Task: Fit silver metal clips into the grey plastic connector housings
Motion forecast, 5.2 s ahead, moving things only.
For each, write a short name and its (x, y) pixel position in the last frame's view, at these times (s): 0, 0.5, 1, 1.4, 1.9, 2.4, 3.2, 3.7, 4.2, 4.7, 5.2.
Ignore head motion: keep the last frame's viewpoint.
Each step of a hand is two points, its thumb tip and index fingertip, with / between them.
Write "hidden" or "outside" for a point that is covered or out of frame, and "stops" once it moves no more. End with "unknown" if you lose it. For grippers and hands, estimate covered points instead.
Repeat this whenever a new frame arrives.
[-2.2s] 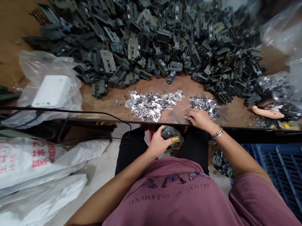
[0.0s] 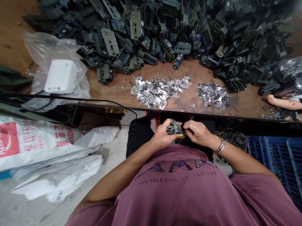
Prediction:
grey plastic connector housing: (176, 129) (173, 125) (171, 124) (166, 122) (169, 119) (170, 121) (171, 127) (162, 132) hidden hidden hidden
grey plastic connector housing: (237, 85) (237, 85) (237, 85) (237, 85) (237, 85) (237, 85) (237, 85) (237, 85) (237, 85) (237, 85) (180, 116)
left hand: (183, 135)/(179, 126) (181, 132)/(174, 123) (173, 130)/(173, 119) (170, 118)/(171, 114) (175, 120)/(173, 112) (175, 125)/(171, 119) (179, 129)/(172, 127) (158, 116)/(166, 122) (172, 124)/(169, 130) (181, 125)/(180, 123) (185, 118)/(183, 116)
right hand: (187, 129)/(183, 131) (186, 125)/(184, 122) (177, 119)/(174, 114) (177, 95)/(178, 96) (173, 113)/(174, 113) (175, 118)/(173, 121) (179, 124)/(175, 121) (178, 130)/(175, 130) (219, 105)/(218, 102) (234, 90)/(240, 85) (192, 118)/(190, 112)

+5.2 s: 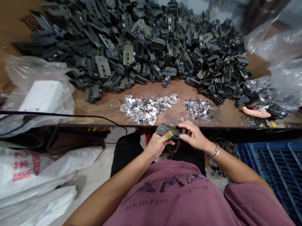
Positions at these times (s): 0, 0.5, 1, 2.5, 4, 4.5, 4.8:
grey plastic connector housing: (168, 131) (163, 135) (159, 144) (159, 147) (152, 145) (148, 142) (139, 132)
small silver metal clip: (182, 119) (176, 126) (173, 139) hidden hidden hidden hidden
left hand: (174, 133)/(173, 131) (173, 138)/(166, 133) (172, 148)/(168, 139) (169, 152)/(166, 143) (165, 148)/(158, 141) (158, 147)/(159, 136) (153, 131)/(157, 128)
right hand: (180, 132)/(179, 126) (179, 126)/(178, 127) (178, 140)/(173, 141) (175, 146)/(169, 142) (172, 142)/(170, 136) (162, 138)/(160, 132) (164, 112)/(162, 111)

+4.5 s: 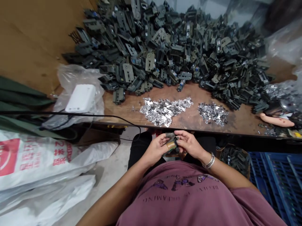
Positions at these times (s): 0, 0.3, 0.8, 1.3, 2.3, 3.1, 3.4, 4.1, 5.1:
grey plastic connector housing: (172, 143) (168, 136) (165, 134) (168, 139) (173, 138) (178, 132) (180, 133) (181, 137) hidden
left hand: (176, 147)/(175, 137) (171, 132)/(173, 129) (171, 127)/(171, 127) (175, 133)/(174, 131) (181, 133)/(179, 128) (185, 139)/(181, 133) (186, 140)/(182, 134) (191, 146)/(183, 135) unknown
right hand: (179, 139)/(176, 133) (179, 114)/(177, 113) (191, 117)/(190, 118) (193, 123)/(193, 124) (192, 120)/(192, 123) (183, 132)/(182, 133) (185, 133)/(183, 134) (188, 137)/(186, 134) (195, 134)/(193, 132)

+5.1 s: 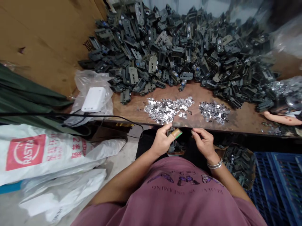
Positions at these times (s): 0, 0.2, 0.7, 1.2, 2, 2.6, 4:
grey plastic connector housing: (236, 103) (236, 103) (236, 103) (187, 128) (186, 133) (183, 140) (173, 139)
right hand: (194, 132)/(192, 131) (218, 118)/(219, 114) (234, 106)/(237, 103) (202, 127)/(199, 125) (197, 133)/(195, 134) (194, 143)/(189, 143) (194, 116)/(191, 115)

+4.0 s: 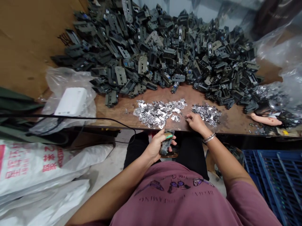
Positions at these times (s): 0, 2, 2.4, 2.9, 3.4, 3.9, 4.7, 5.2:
grey plastic connector housing: hidden hidden hidden (214, 97) (178, 133) (177, 134) (176, 134) (176, 139)
left hand: (172, 135)/(172, 133) (161, 127)/(168, 136) (175, 143)/(170, 149) (183, 141)/(182, 142) (183, 134)/(182, 134) (185, 137)/(181, 135) (184, 139)/(178, 133) (183, 147)/(178, 139)
right hand: (187, 119)/(185, 118) (179, 142)/(176, 141) (206, 114)/(206, 110) (215, 100)/(215, 95) (198, 125)/(194, 121) (194, 125)/(194, 126) (187, 133)/(183, 134) (188, 143)/(182, 142)

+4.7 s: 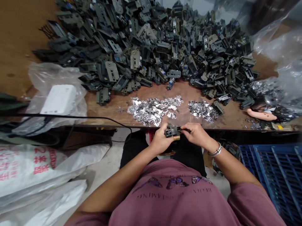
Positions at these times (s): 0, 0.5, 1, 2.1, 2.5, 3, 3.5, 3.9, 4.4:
grey plastic connector housing: (172, 131) (172, 136) (172, 134) (160, 140) (164, 139) (167, 140) (170, 139) (169, 136) (170, 139)
left hand: (180, 137)/(174, 130) (179, 144)/(175, 137) (180, 141)/(173, 133) (166, 130)/(166, 129) (170, 130)/(169, 130) (173, 131)/(171, 130) (175, 138)/(173, 131) (175, 139)/(172, 133) (175, 146)/(169, 140)
right hand: (183, 131)/(180, 131) (184, 140)/(178, 140) (184, 134)/(184, 131) (185, 117)/(185, 118) (179, 115)/(179, 116) (184, 117)/(186, 119) (175, 132)/(176, 131) (173, 134)/(171, 135) (172, 139)/(169, 140)

